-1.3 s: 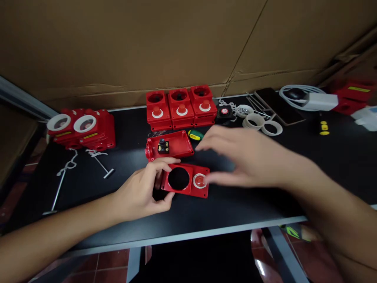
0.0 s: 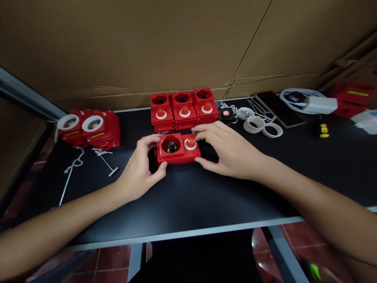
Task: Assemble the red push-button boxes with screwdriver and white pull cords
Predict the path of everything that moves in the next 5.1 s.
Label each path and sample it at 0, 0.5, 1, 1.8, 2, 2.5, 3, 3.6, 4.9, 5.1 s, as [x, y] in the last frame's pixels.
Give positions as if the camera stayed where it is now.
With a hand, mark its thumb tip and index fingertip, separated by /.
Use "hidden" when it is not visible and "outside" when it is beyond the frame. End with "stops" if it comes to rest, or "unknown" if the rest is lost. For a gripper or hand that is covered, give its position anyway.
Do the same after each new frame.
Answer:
red cover plate with button: [178, 146] [174, 161] [141, 160] [139, 112] stops
red box base with switch: [177, 157] [173, 170] [144, 170] [140, 128] stops
red button box with white-rimmed window: [102, 130] [102, 130] [102, 130] [102, 130] [102, 130] [102, 130] [111, 151] [120, 154] stops
small metal T-shaped hammer: [108, 165] [108, 165] [108, 165] [108, 165] [108, 165] [143, 169] [196, 172] [188, 177] hidden hidden
white pull cord: [101, 153] [101, 153] [101, 153] [101, 153] [101, 153] [117, 160] [181, 163] [179, 174] [170, 170] [171, 169]
left hand: [164, 163]/[160, 140] [174, 219]/[169, 218] [194, 241]/[196, 237] [182, 230]/[194, 223] [183, 231]/[194, 223] [186, 230]/[188, 228] [170, 181]/[181, 179] [176, 177]/[180, 171] [176, 174]/[175, 173] [176, 175]/[175, 175]
right hand: [196, 157]/[193, 145] [184, 191]/[179, 152] [154, 176]/[139, 165] [144, 120]/[138, 115] [124, 135]/[120, 132] [152, 182]/[157, 179] [196, 173]/[216, 175] [196, 175]/[196, 179] [176, 171]/[182, 178] [173, 166]/[186, 177]

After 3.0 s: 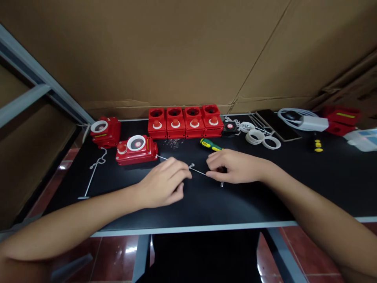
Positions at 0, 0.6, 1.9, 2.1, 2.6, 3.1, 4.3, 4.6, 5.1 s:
small metal T-shaped hammer: [204, 175] [196, 179] hidden hidden [201, 183] [200, 185] [197, 194] stops
white pull cord: [191, 166] [189, 176] [182, 171] [184, 169] [183, 170] [182, 172] [186, 170] [186, 173] [185, 178]
left hand: [181, 182]/[190, 180] [186, 179]/[189, 174] [186, 175]/[185, 174] [186, 177]/[186, 176] [184, 173]/[185, 174] [181, 173]/[183, 178] [184, 174]/[184, 178] [185, 177]/[185, 181] [187, 181]/[186, 184]
right hand: [204, 176]/[222, 179] [203, 179]/[203, 183] [187, 172]/[190, 181] [185, 167]/[195, 179] [187, 173]/[196, 183] [186, 175]/[193, 186] [191, 172]/[190, 175] [192, 174]/[192, 178] [194, 178]/[194, 183]

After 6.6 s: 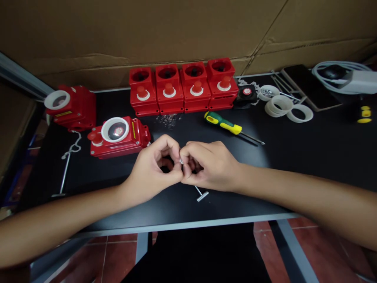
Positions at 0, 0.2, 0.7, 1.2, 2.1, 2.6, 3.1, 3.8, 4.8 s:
small metal T-shaped hammer: [199, 192] [199, 192] [199, 192] [199, 192] [199, 192] [192, 183] [192, 180] [196, 175] outside
white pull cord: [181, 161] [180, 162] [182, 165] [184, 166] [181, 167] [190, 158] [195, 142] [189, 147] [187, 166]
left hand: [184, 169]/[176, 160] [181, 168]/[174, 162] [180, 170]/[175, 164] [183, 171]/[176, 162] [175, 173]/[169, 163] [176, 169]/[165, 160] [174, 164]/[179, 157] [177, 154]/[181, 158] [179, 158]/[181, 164]
right hand: [185, 163]/[187, 168] [185, 163]/[187, 168] [190, 164]/[188, 170] [189, 165]/[191, 171] [192, 167]/[194, 172] [203, 160]/[215, 157] [204, 142]/[216, 138] [219, 120]/[238, 107] [351, 7]/[334, 44]

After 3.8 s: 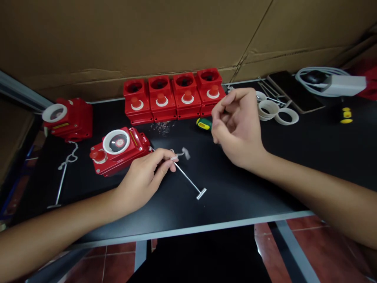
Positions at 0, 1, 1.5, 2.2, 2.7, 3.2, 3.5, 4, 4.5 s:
red button box with white-rimmed window: [120, 150] [120, 150] [120, 150] [120, 150] [125, 145] [139, 142] stops
small metal T-shaped hammer: [190, 180] [351, 6] hidden hidden hidden hidden hidden hidden hidden
white pull cord: [183, 153] [181, 172] stops
green and yellow screwdriver: [204, 124] [204, 124] [204, 124] [204, 124] [213, 130] [211, 123] [202, 120] [199, 126] [199, 126]
left hand: [172, 160]/[176, 164] [173, 164]/[176, 170] [175, 167]/[175, 173] [161, 163]/[171, 163] [142, 157]/[130, 126] [155, 156]/[137, 125] [156, 155]/[138, 125] stops
right hand: [210, 127]/[225, 115] [317, 25]/[307, 55] unknown

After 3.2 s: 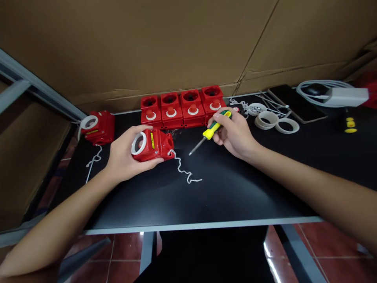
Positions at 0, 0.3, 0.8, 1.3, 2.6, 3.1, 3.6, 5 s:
green and yellow screwdriver: [211, 130] [203, 128] [200, 132] [200, 132] stops
right hand: [206, 115]/[217, 116] [206, 119]/[212, 117] [207, 121]/[210, 120] [208, 122]/[209, 121] [212, 119]/[213, 126] [211, 118]/[214, 124] [215, 117]/[215, 125] [228, 116]/[213, 122]

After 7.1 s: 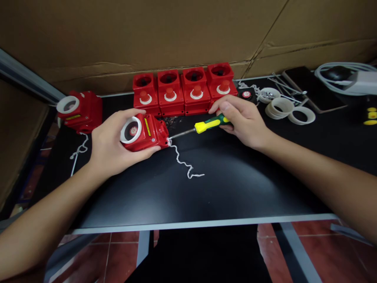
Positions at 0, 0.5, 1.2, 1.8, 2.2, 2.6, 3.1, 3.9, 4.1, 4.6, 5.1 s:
right hand: [218, 101]/[210, 115] [217, 114]/[215, 101] [219, 104]/[214, 109] [236, 109]/[219, 98] [232, 93]/[219, 113] [220, 113]/[219, 104] [220, 100]/[217, 113] [216, 103]/[212, 113] [216, 111]/[215, 106] [222, 96]/[210, 114] [218, 127]/[214, 104]

